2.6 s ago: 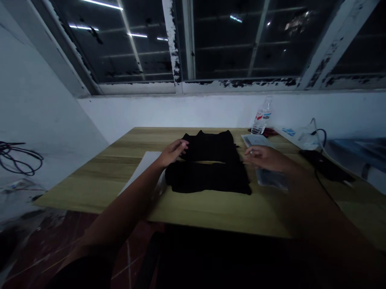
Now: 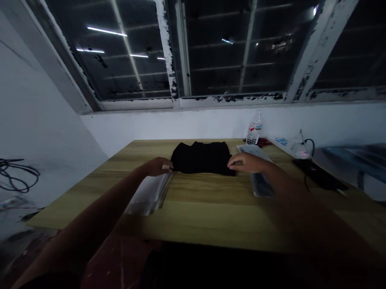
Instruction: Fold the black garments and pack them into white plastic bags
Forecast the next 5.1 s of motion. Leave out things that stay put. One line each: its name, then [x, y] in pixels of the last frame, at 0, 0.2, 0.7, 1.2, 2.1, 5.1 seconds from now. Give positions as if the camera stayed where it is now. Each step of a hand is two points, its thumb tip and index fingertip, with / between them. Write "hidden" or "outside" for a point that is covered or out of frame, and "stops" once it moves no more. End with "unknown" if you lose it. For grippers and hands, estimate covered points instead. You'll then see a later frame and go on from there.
black fabric garment: hidden hidden hidden [236, 167] [235, 148] [210, 174]
translucent white plastic bag: [251, 150] [251, 150] [248, 143] hidden [236, 149] [149, 196]
left hand: [174, 168]/[173, 167] [183, 170]/[186, 170] unknown
right hand: [230, 164]/[228, 165] [240, 163]/[241, 162] [257, 140]/[255, 140] [235, 131]/[225, 127] [256, 112]/[255, 110] [244, 163]/[241, 151]

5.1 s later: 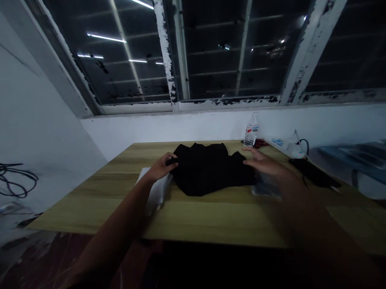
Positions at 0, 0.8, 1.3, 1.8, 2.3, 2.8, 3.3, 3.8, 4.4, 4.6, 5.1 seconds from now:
black fabric garment: [210, 174] [206, 165] [206, 193] [210, 199] [201, 130] [197, 153] stops
black fabric garment: hidden hidden hidden hidden hidden hidden [265, 189] [268, 193] [216, 179] [213, 183] [222, 176]
translucent white plastic bag: [265, 185] [265, 185] [265, 185] [265, 185] [265, 185] [265, 185] [265, 185] [267, 188] [215, 178] [211, 181] [223, 175]
left hand: [178, 164]/[175, 160] [180, 175]/[178, 174] [172, 174]/[169, 172] [159, 174]/[150, 181] [168, 133]/[169, 133] [185, 163]/[185, 164] [242, 206]/[247, 204] [253, 190]/[263, 187] [220, 159]/[220, 153] [224, 162]/[224, 156] [212, 160]/[211, 162]
right hand: [242, 162]/[240, 151] [241, 171]/[236, 170] [239, 179]/[235, 177] [260, 173]/[247, 171] [236, 129]/[231, 127] [246, 163]/[247, 164] [245, 159]/[244, 159] [251, 153]/[251, 155] [226, 165]/[225, 166] [222, 173]/[225, 175] [235, 161]/[237, 168]

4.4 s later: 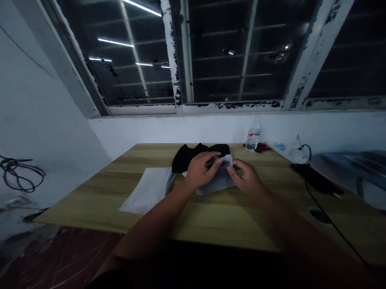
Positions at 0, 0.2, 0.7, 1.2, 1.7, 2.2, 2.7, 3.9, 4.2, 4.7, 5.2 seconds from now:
black fabric garment: [217, 180] [214, 184] [224, 178] [223, 168] [233, 172] [232, 169] [270, 130] [226, 207] [213, 195] [208, 194] [219, 206]
translucent white plastic bag: [217, 178] [212, 181] [224, 176] [221, 175] [223, 178] [222, 177] [198, 157] [151, 187] stops
left hand: [221, 160]/[222, 155] [226, 164]/[226, 158] [213, 162]/[213, 163] [207, 156]/[207, 159] [222, 169]/[221, 168] [219, 171]/[222, 167] [179, 150]/[181, 158] [182, 225]/[189, 216] [171, 177]/[172, 171] [182, 211]/[185, 210] [172, 179]/[175, 181]
right hand: [228, 167]/[227, 168] [223, 174]/[227, 177] [237, 163]/[238, 170] [235, 172]/[232, 164] [233, 180]/[229, 166] [237, 166]/[226, 160] [278, 135]/[278, 133] [252, 191]/[250, 183] [251, 175]/[251, 169] [250, 202]/[250, 205] [253, 188]/[255, 179]

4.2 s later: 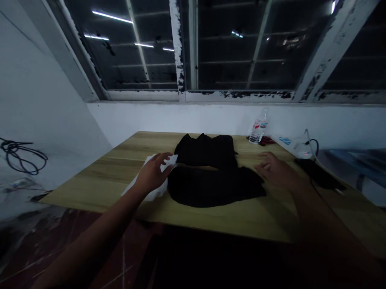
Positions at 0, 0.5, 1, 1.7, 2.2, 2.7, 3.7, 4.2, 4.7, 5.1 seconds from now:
black fabric garment: [214, 186] [209, 185] [220, 197] [213, 114] [206, 150] [205, 143] [219, 187] [219, 181] [218, 189] [215, 178]
left hand: [172, 167]/[173, 161] [183, 200]/[185, 199] [174, 169]/[177, 171] [177, 109]/[174, 108] [183, 159]/[182, 158] [178, 155]/[181, 151] [188, 159]/[188, 157] [188, 156]/[187, 156] [183, 168]/[185, 165] [181, 165]/[179, 165]
right hand: [254, 168]/[254, 162] [251, 194]/[250, 197] [256, 181]/[258, 172] [246, 101]/[246, 100] [228, 168]/[227, 165] [230, 156]/[228, 153] [246, 166]/[243, 164] [244, 159]/[246, 160] [246, 184]/[245, 179] [245, 173]/[245, 171]

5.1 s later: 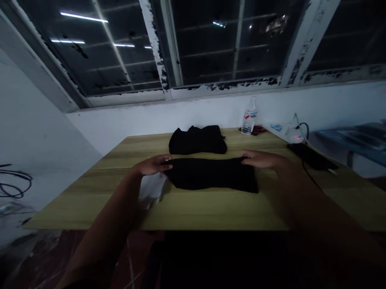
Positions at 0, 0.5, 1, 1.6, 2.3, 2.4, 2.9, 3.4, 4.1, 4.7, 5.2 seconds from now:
black fabric garment: [211, 174] [221, 175] [201, 176] [216, 187] [219, 207] [215, 206] [207, 191] [207, 189] [208, 188] [206, 183] [199, 183]
translucent white plastic bag: [152, 186] [152, 186] [152, 186] [159, 179] [201, 164] [201, 164] [203, 164] [200, 164] [197, 168] stops
left hand: [174, 166]/[172, 166] [201, 178]/[206, 170] [170, 146]/[165, 154] [170, 173]/[168, 174] [193, 174]/[198, 167] [194, 175]/[200, 169] [198, 169]/[198, 173] [190, 179]/[200, 177] [207, 175]/[216, 174] [203, 172]/[212, 170] [203, 168]/[214, 170]
right hand: [240, 165]/[240, 163] [238, 167]/[235, 159] [209, 174]/[199, 166] [211, 172]/[210, 174] [217, 190]/[211, 187] [211, 187]/[206, 187] [203, 184]/[199, 177] [211, 179]/[210, 173] [204, 204]/[199, 189] [207, 211]/[205, 201] [192, 193]/[193, 184]

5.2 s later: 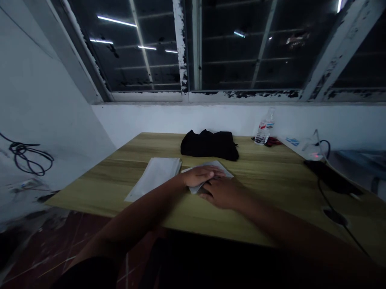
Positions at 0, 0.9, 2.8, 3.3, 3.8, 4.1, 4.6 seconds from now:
black fabric garment: [209, 145] [209, 145] [209, 145] [209, 145] [212, 144] [210, 145] [228, 171]
black fabric garment: [207, 186] [215, 169] [254, 185] [265, 175] hidden hidden hidden
translucent white plastic bag: [207, 173] [218, 166] [254, 185] [264, 171] [268, 168] stops
left hand: [215, 172]/[225, 176] [208, 185]/[207, 166] unknown
right hand: [201, 195]/[201, 186] [212, 179]/[208, 176] [252, 181]/[245, 170] [248, 159]/[248, 149] [234, 157]/[232, 158] [236, 150]/[234, 150] [261, 151]/[253, 154]

